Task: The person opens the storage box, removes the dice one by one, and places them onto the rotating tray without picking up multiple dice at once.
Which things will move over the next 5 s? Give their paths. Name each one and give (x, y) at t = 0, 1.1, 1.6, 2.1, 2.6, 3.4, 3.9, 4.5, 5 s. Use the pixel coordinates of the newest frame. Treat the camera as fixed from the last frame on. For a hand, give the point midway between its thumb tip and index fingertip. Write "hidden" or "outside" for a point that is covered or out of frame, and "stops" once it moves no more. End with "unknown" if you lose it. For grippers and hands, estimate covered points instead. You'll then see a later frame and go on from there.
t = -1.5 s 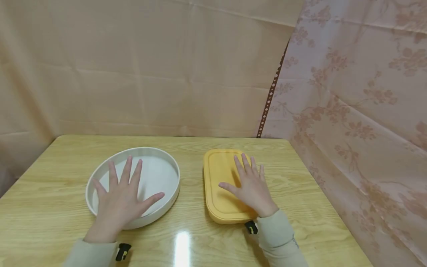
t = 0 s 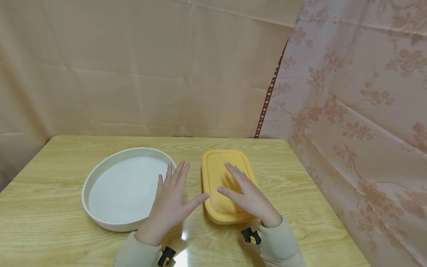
left hand: (199, 178) (203, 183) (205, 188) (206, 191) (207, 193) stops

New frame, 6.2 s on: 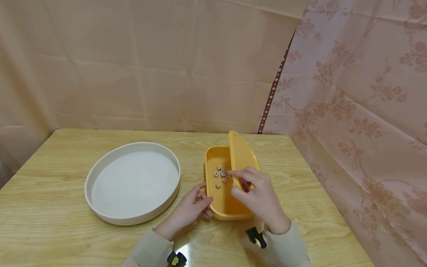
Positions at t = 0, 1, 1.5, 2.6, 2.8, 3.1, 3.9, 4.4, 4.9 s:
yellow storage box lid: (246, 168) (272, 174) (279, 176) (281, 178) (281, 180) (280, 180) (275, 181) stops
right hand: (232, 181) (288, 169) (305, 172) (313, 183) (311, 185) (309, 186) (303, 192) stops

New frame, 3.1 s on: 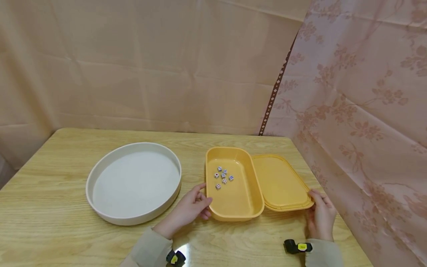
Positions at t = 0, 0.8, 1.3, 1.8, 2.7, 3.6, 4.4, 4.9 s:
left hand: (210, 191) (210, 191) (210, 190) (210, 190) (207, 191) (196, 182) (154, 168) (125, 165)
right hand: (310, 188) (303, 193) (305, 193) (304, 191) (301, 176) (286, 152) (263, 133) (249, 132)

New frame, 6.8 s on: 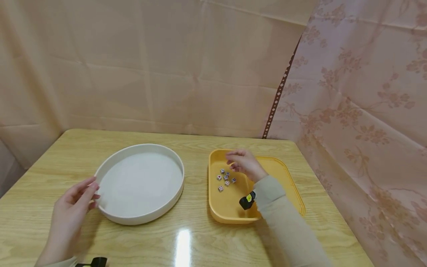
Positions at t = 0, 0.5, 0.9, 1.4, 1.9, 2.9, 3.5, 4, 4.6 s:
small white die: (222, 171) (222, 171) (222, 171) (222, 171) (222, 171) (221, 171) (221, 170) (221, 166) (220, 156)
right hand: (227, 156) (226, 160) (224, 161) (222, 163) (222, 166) (220, 172) (221, 172) (221, 166) (219, 157)

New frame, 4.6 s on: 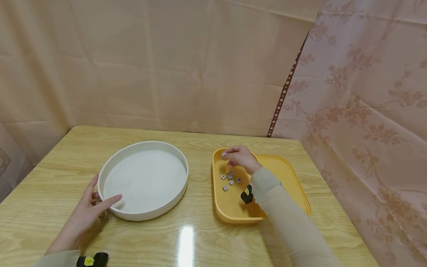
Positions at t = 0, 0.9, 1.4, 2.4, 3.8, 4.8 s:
small white die: (224, 154) (214, 143) (202, 141) (176, 148) (156, 172) (155, 185)
right hand: (223, 156) (213, 144) (201, 142) (175, 150) (155, 175) (154, 179)

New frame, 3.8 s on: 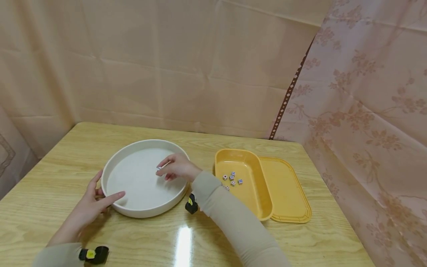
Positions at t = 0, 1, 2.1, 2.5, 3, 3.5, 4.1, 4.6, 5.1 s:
small white die: (159, 169) (158, 182) stops
right hand: (158, 172) (157, 176) (191, 150) (210, 151) (223, 153) (228, 160) (230, 167) (227, 171) (225, 175)

